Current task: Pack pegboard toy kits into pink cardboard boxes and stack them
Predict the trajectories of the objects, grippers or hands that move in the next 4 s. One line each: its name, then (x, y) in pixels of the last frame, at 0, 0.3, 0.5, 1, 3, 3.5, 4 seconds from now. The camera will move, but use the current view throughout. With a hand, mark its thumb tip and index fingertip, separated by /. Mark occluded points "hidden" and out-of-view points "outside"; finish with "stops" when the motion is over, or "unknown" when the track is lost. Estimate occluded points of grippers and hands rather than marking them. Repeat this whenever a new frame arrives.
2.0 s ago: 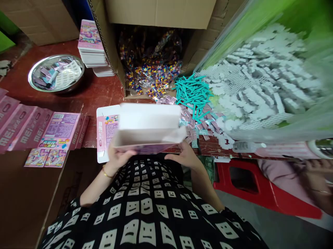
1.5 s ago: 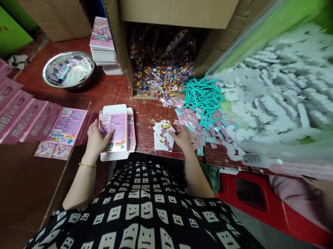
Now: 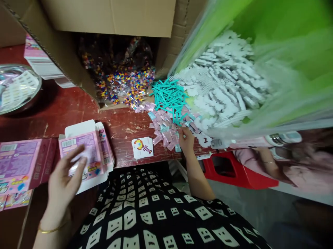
pink cardboard kit box: (82, 158) (83, 156) (83, 155) (85, 156) hidden (106, 151) (115, 132)
white pattern card with kit parts: (143, 147) (143, 147) (143, 147) (143, 147) (147, 112) (140, 119) (139, 115)
right hand: (179, 130)/(176, 129) (226, 143)/(235, 141) (230, 141)/(233, 141) (191, 143)/(189, 143) (149, 107)/(154, 108) (140, 114)/(145, 113) (136, 110)/(144, 105)

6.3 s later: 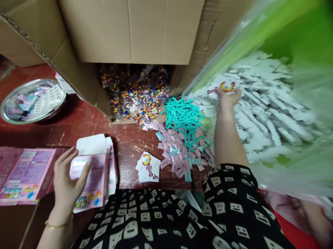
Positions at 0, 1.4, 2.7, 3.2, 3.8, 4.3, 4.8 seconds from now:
pink cardboard kit box: hidden (84, 180) (84, 180) (84, 180) (95, 189) (114, 186) (127, 195)
white pattern card with kit parts: hidden (119, 171) (131, 165) (114, 165) (90, 162) (98, 198) hidden
teal plastic tweezers: hidden hidden (138, 177) (124, 157) (96, 154) (111, 201) hidden

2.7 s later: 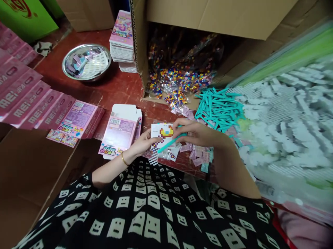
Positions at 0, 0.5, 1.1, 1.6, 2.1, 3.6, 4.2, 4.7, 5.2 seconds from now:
pink cardboard kit box: (119, 133) (119, 133) (121, 146) (142, 143) (145, 158) (166, 141) (75, 117) stops
pink cardboard kit box: (138, 128) (138, 128) (138, 128) (138, 128) (138, 128) (138, 128) (138, 128) (127, 132) (138, 144)
white pattern card with kit parts: (162, 134) (148, 129) (129, 120) (143, 142) hidden hidden hidden hidden hidden
teal plastic tweezers: (171, 143) (159, 124) (135, 115) (156, 147) hidden hidden hidden hidden hidden
left hand: (163, 138)/(162, 131) (151, 136)/(145, 121) (125, 139)/(117, 129) (140, 164)/(124, 145) (134, 141)/(131, 132) (148, 149)/(145, 140) (56, 131)/(57, 142) (132, 137)/(117, 120) (134, 138)/(130, 132)
right hand: (177, 138)/(174, 138) (150, 132)/(149, 121) (125, 123)/(128, 115) (150, 151)/(145, 136) (159, 149)/(162, 139) (185, 134)/(186, 131) (147, 140)/(148, 138) (125, 115)/(128, 112) (137, 119)/(140, 122)

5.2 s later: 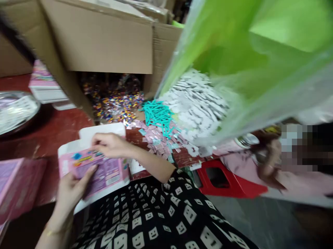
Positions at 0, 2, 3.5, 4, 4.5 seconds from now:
pink cardboard kit box: (95, 172) (134, 174) (117, 177) (90, 174) (75, 171)
left hand: (94, 170)/(89, 168) (122, 176)/(107, 154) (116, 177)/(105, 167) (86, 169)/(76, 165) (111, 169)/(91, 147)
right hand: (87, 150)/(92, 151) (154, 160)/(148, 163) (140, 122)/(143, 125) (127, 117)/(128, 119) (131, 129)/(124, 128)

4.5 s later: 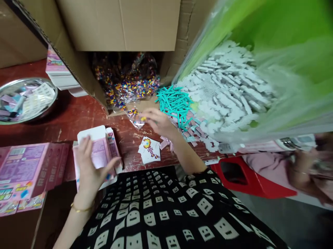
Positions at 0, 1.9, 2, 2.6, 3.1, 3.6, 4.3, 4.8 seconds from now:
pink cardboard kit box: (94, 159) (94, 162) (94, 162) (94, 162) (94, 162) (94, 162) (102, 168) (134, 170)
white pattern card with pegboard: (150, 149) (197, 94) (191, 99) (138, 140) (140, 144) (128, 145) (87, 149) hidden
teal plastic tweezers: hidden hidden hidden hidden (150, 139) (126, 137) (90, 147) hidden
left hand: (126, 161)/(106, 138) (129, 146)/(123, 141) (131, 144)/(127, 138) (140, 148)/(133, 142) (133, 146)/(135, 143) (123, 150)/(120, 140) (101, 163)/(91, 157) (124, 152)/(123, 153)
right hand: (147, 120)/(139, 118) (204, 89)/(211, 90) unknown

